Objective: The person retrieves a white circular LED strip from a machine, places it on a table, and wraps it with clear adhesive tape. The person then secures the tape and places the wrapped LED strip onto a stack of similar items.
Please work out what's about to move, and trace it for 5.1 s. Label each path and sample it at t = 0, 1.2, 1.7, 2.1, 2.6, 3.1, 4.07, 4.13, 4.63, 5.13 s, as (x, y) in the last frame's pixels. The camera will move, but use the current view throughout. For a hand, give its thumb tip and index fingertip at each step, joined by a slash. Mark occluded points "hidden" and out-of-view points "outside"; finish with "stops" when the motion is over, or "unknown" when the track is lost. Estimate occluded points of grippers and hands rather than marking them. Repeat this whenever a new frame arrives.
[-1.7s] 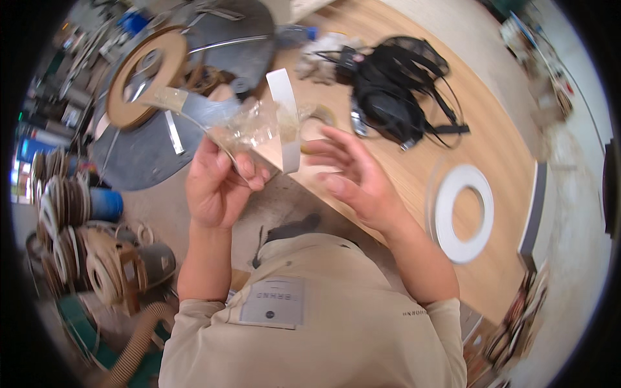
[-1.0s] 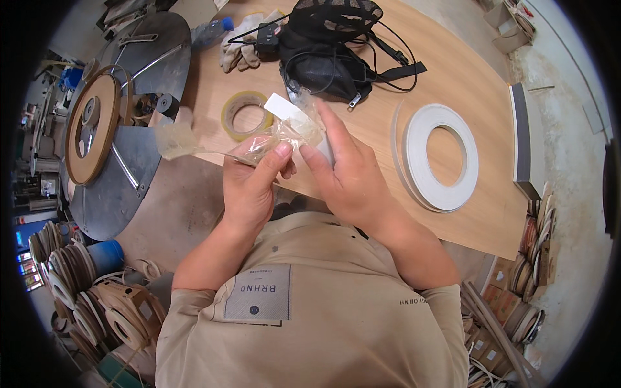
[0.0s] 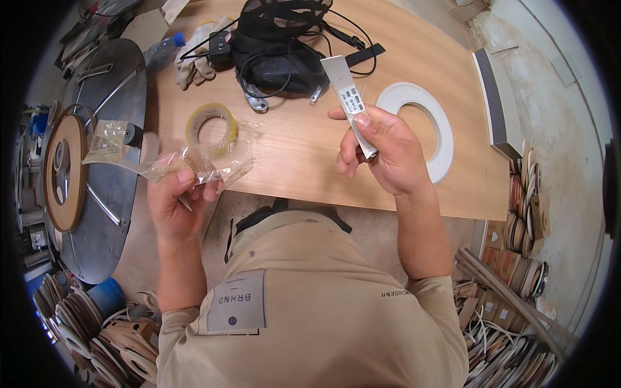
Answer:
crumpled clear adhesive tape: (215, 160) (334, 177) (322, 179) (330, 193) (339, 206) (322, 180) (296, 164) (296, 162) (309, 188) (306, 194)
short white strip with black printed label: (351, 105) (465, 170) stops
white strip with green label: (141, 173) (286, 155) (305, 155) (327, 172) (333, 191) (333, 187) (321, 187) (320, 187) (326, 222) (317, 229)
left hand: (178, 170)/(184, 182) (327, 179)/(320, 168) (307, 184)/(310, 172) (299, 191)/(297, 157) (296, 205)/(300, 180) (280, 184)/(289, 177) (302, 171)/(293, 167) (300, 172)/(295, 172) (310, 204)/(303, 207) (285, 182)/(281, 195)
right hand: (359, 109)/(332, 114) (433, 174)/(444, 152) (336, 180)/(337, 162) (342, 193)/(340, 161) (350, 204)/(343, 185) (352, 216)/(355, 155) (330, 208)/(334, 187) (333, 215)/(334, 184) (316, 192)/(321, 189) (323, 176)/(325, 174)

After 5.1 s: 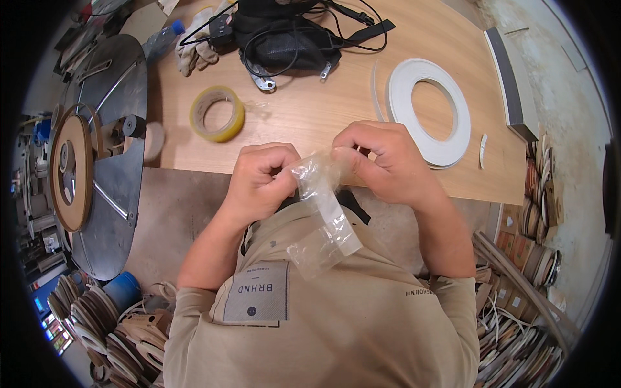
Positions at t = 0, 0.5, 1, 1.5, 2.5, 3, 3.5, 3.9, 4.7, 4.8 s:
crumpled clear adhesive tape: (318, 175) (285, 126) (304, 160) (274, 192) (346, 143) (338, 177) (272, 116) (291, 118) (306, 124) (299, 119)
white strip with green label: (332, 213) (307, 147) (315, 144) (311, 141) (347, 89) (384, 118) (415, 157) (358, 156) (353, 170) (362, 177)
left hand: (296, 163)/(292, 177) (271, 129)/(285, 137) (315, 169)/(304, 130) (321, 154)/(317, 159) (355, 180)/(344, 154) (332, 165)/(324, 163) (288, 131)/(294, 131) (317, 128)/(320, 122) (314, 129)/(323, 135) (316, 124)/(310, 121)
right hand: (336, 155)/(338, 153) (382, 122)/(400, 103) (328, 160)/(325, 132) (319, 165)/(332, 157) (344, 101)/(347, 121) (365, 105)/(357, 128) (387, 132)/(396, 115) (356, 161)/(346, 135) (340, 153)/(345, 92) (341, 153)/(347, 103)

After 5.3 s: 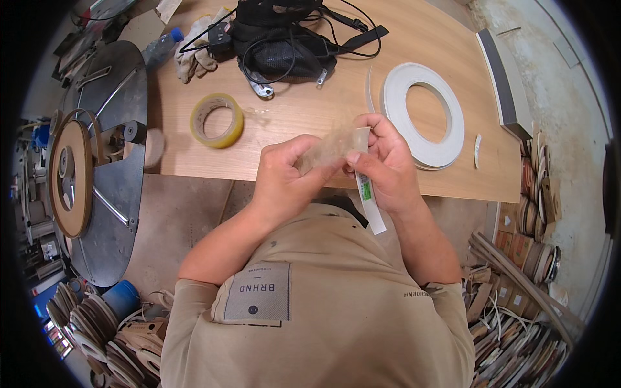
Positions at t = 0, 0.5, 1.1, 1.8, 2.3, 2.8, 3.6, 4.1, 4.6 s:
crumpled clear adhesive tape: (325, 150) (294, 133) (299, 149) (288, 152) (302, 137) (299, 135) (292, 147) (303, 147) (306, 146)
white strip with green label: (365, 184) (373, 181) (352, 184) (319, 210) hidden hidden hidden (331, 143) (325, 150)
left hand: (335, 162)/(334, 152) (297, 141)/(306, 150) (306, 156)/(313, 168) (289, 173)/(304, 167) (298, 150)/(303, 159) (299, 157)/(305, 165) (302, 153)/(306, 165) (312, 164)/(313, 167) (316, 166)/(318, 168)
right hand: (347, 153)/(350, 125) (361, 151)/(363, 125) (323, 175)/(326, 155) (322, 171)/(319, 162) (327, 173)/(323, 156) (325, 167)/(322, 151) (322, 172)/(319, 154) (330, 173)/(326, 165) (331, 175)/(328, 165)

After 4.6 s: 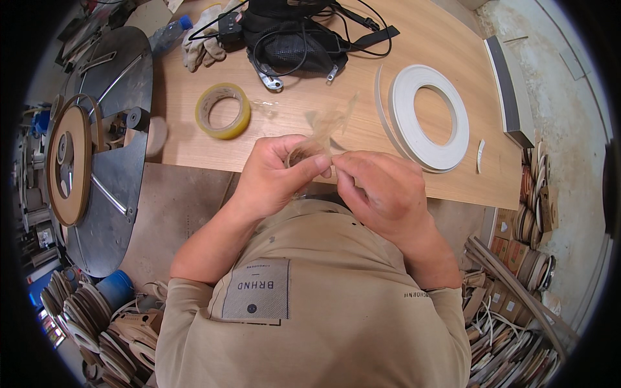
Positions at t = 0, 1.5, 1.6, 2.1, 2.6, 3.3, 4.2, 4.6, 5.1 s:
crumpled clear adhesive tape: (318, 141) (308, 154) (308, 155) (320, 181) (284, 142) (265, 143) (233, 153) (245, 145) (286, 137)
white strip with green label: (337, 145) hidden hidden (317, 163) (341, 150) (327, 132) (332, 153) (371, 163) (356, 181)
left hand: (326, 162)/(328, 164) (306, 177)/(305, 177) (308, 177)/(304, 177) (316, 181)/(313, 188) (248, 133)/(261, 145) (234, 119)/(249, 137) (192, 129)/(197, 147) (205, 135)/(221, 141) (319, 153)/(311, 145)
right hand: (342, 171)/(341, 161) (320, 179)/(326, 168) (323, 174)/(326, 169) (324, 183)/(324, 178) (408, 134)/(396, 135) (342, 151)/(349, 126) (336, 157)/(345, 175) (360, 135)/(349, 169) (341, 155)/(336, 192)

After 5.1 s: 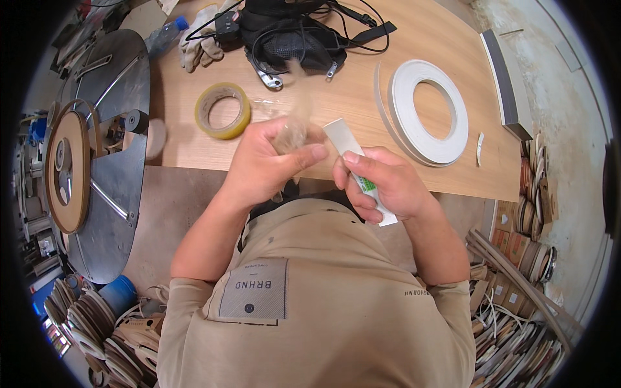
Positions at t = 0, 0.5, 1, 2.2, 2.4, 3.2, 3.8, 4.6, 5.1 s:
crumpled clear adhesive tape: (290, 134) (286, 169) (283, 250) (292, 167) (296, 160) (297, 143) (326, 150) (336, 168) (333, 161)
white strip with green label: (362, 177) (354, 196) (372, 243) (339, 157) (337, 146) (350, 164) (332, 152) (339, 183) (330, 193)
left hand: (324, 149)/(316, 142) (316, 186)/(308, 199) (319, 240)/(307, 244) (282, 137)/(303, 161) (273, 126)/(283, 142) (325, 152)/(310, 153) (323, 159)/(312, 155) (331, 171)/(321, 162) (323, 170)/(317, 162)
right hand: (346, 151)/(342, 188) (356, 206)/(383, 225) (382, 257)/(405, 262) (341, 163)/(346, 186) (340, 152)/(351, 180) (343, 143)/(331, 160) (339, 160)/(341, 134) (348, 162)/(351, 155) (330, 170)/(328, 152)

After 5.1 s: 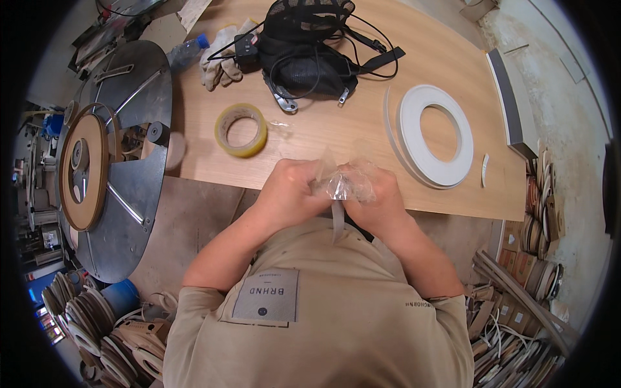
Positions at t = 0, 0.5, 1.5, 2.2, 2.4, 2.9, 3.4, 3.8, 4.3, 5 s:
crumpled clear adhesive tape: (342, 182) (347, 226) (332, 283) (266, 297) (274, 303) (243, 323) (211, 283) (234, 295) (221, 285) (245, 298)
white strip with green label: (338, 211) (337, 236) (347, 299) (316, 322) (311, 332) (271, 335) (246, 287) (265, 286) (257, 250) (280, 293)
left hand: (332, 190)/(327, 183) (324, 212)/(321, 204) (328, 280)/(323, 274) (293, 309)/(286, 300) (285, 309)/(279, 299) (245, 317)/(240, 315) (215, 285)/(224, 280) (228, 288)/(225, 287) (210, 305)/(227, 267) (243, 298)/(249, 293)
right hand: (339, 191)/(337, 174) (344, 205)/(347, 196) (341, 277)/(335, 270) (293, 299)/(300, 294) (290, 305)/(296, 301) (269, 309)/(279, 309) (243, 308)/(237, 281) (260, 298)/(278, 290) (258, 266)/(267, 252) (284, 306)/(305, 294)

